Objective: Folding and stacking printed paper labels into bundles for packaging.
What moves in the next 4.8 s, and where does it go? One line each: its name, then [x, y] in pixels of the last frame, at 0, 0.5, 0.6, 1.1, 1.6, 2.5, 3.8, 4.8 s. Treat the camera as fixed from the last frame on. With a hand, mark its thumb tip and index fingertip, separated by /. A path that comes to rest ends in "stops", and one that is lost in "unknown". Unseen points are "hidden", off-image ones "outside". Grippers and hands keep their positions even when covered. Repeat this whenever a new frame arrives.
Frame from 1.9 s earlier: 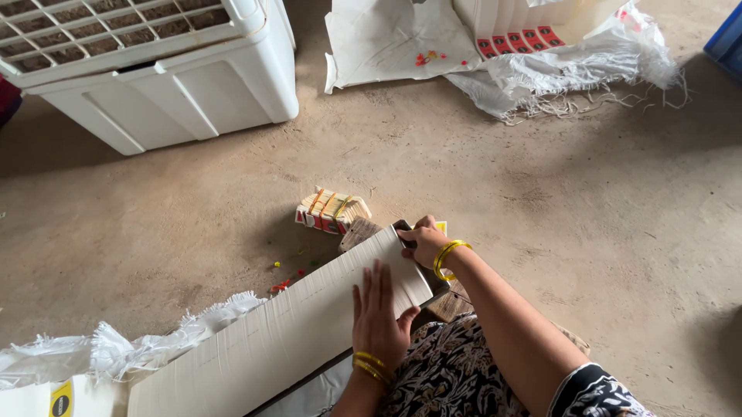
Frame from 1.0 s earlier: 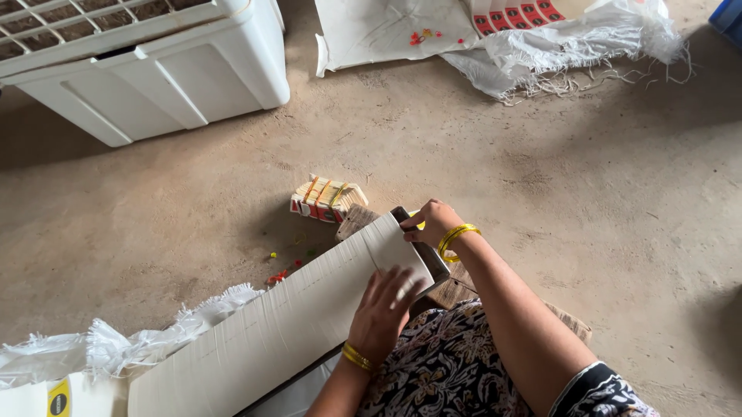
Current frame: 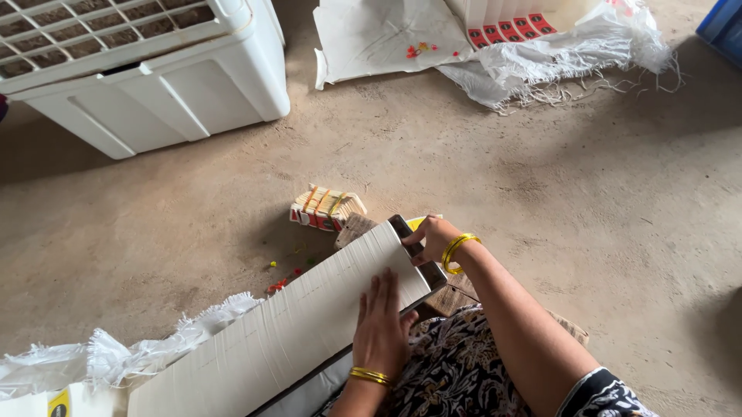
small stack of yellow labels: [58, 404] [58, 404] [58, 404] [58, 404] [58, 404] [58, 404] [71, 414] outside
left hand: [413, 313]/[390, 271] [409, 310]/[396, 271] [409, 299]/[385, 260] [396, 251]/[371, 229] [394, 236]/[352, 195] outside [28, 413]/[14, 387] [16, 411]/outside
right hand: [415, 268]/[404, 242] [414, 269]/[405, 244] [414, 269]/[404, 244] [413, 269]/[399, 239] [414, 249]/[405, 239] [453, 235]/[447, 219] [75, 399]/[87, 405] [69, 404]/[90, 401]

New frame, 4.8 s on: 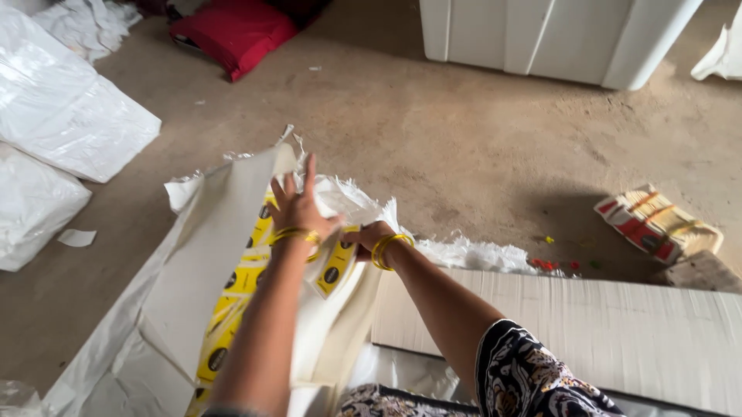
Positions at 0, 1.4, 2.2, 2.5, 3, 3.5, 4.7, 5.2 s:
small stack of yellow labels: [337, 262] [330, 266] [337, 244] [562, 317] outside outside outside outside
left hand: [328, 215]/[308, 161] [316, 208]/[298, 180] [320, 210]/[305, 182] [310, 206]/[296, 180] outside outside outside outside
right hand: [342, 233]/[349, 239] [331, 248]/[334, 241] [349, 252]/[352, 242] [574, 304]/[560, 304] outside outside outside outside

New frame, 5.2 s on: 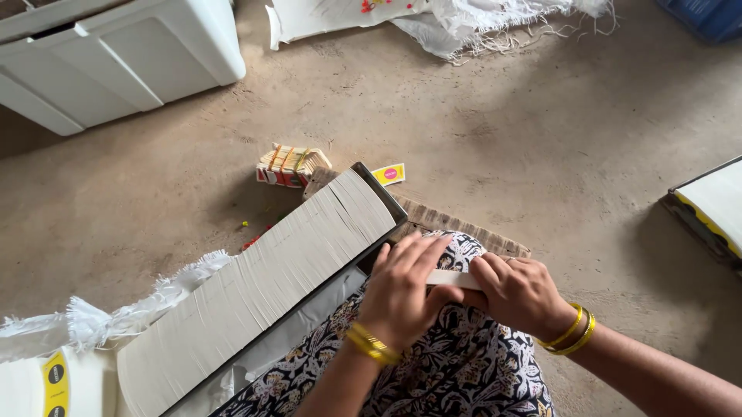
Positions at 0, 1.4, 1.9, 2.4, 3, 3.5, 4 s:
small stack of yellow labels: [454, 280] [369, 185] [367, 182] [369, 190] [375, 191] [380, 198] [381, 198]
left hand: [458, 273]/[439, 239] [371, 180]/[311, 161] [375, 189]/[309, 162] [374, 186]/[310, 163] [370, 197]/[310, 164] [371, 197]/[316, 165] [374, 200]/[335, 177]
right hand: [453, 293]/[481, 275] [379, 189]/[385, 191] [372, 187]/[377, 183] [371, 187]/[379, 186] [370, 183]/[380, 178] [372, 196]/[380, 180] [365, 187]/[373, 171]

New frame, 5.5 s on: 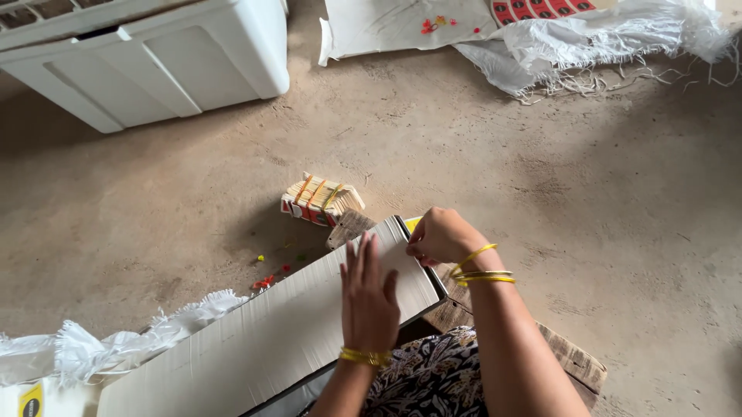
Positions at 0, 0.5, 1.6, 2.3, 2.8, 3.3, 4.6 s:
left hand: [397, 267]/[375, 236] [382, 230]/[368, 217] [420, 252]/[375, 215] [408, 222]/[373, 185] [400, 217]/[372, 175] [401, 221]/[366, 176] [428, 317]/[408, 276]
right hand: [412, 248]/[407, 246] [410, 245]/[403, 234] [419, 241]/[411, 218] [416, 243]/[405, 227] [415, 241]/[405, 224] [409, 243]/[416, 215] [420, 250]/[411, 235]

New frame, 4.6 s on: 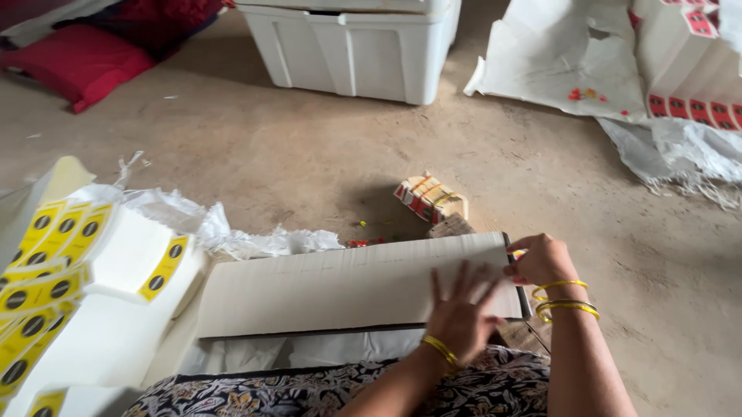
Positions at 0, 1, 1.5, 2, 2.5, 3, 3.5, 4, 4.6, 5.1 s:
fanned bunch of yellow labels: [49, 235] [49, 235] [49, 235] [49, 235] [49, 235] [49, 235] [50, 236] [34, 248] [127, 197] [114, 365]
thin stack of yellow labels: hidden hidden hidden hidden hidden [129, 245] [136, 238] [126, 243] [199, 196] [249, 368]
large white wrapping paper sheet: [29, 206] [29, 206] [29, 206] [29, 206] [29, 206] outside outside outside outside outside
left hand: [501, 321]/[499, 277] [380, 306]/[370, 272] [139, 268]/[121, 258] [133, 246]/[109, 233] [114, 242]/[106, 230] outside [41, 280]/[58, 286] [51, 276]/[65, 284] [81, 280]/[86, 282] [142, 290]/[135, 277]

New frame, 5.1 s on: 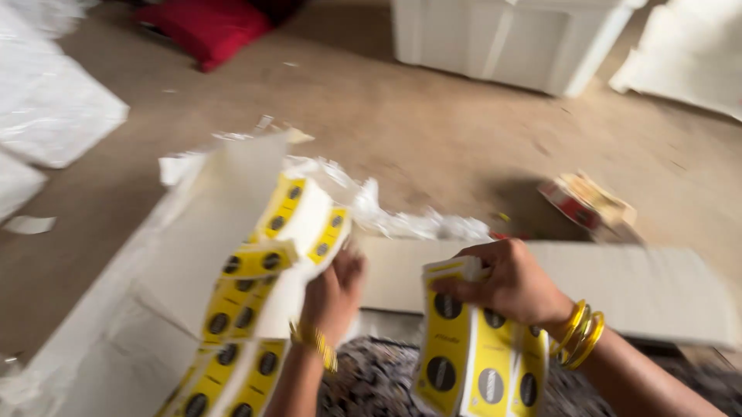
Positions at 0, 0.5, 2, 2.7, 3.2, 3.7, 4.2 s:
fanned bunch of yellow labels: [473, 342] outside outside outside outside outside outside
thin stack of yellow labels: [530, 368] outside outside outside outside outside [648, 385]
left hand: [362, 261]/[346, 247] outside outside outside outside outside outside/[340, 411]
right hand: [439, 289]/[447, 276] [475, 411]/[468, 361] outside outside outside outside [652, 351]/[627, 372]

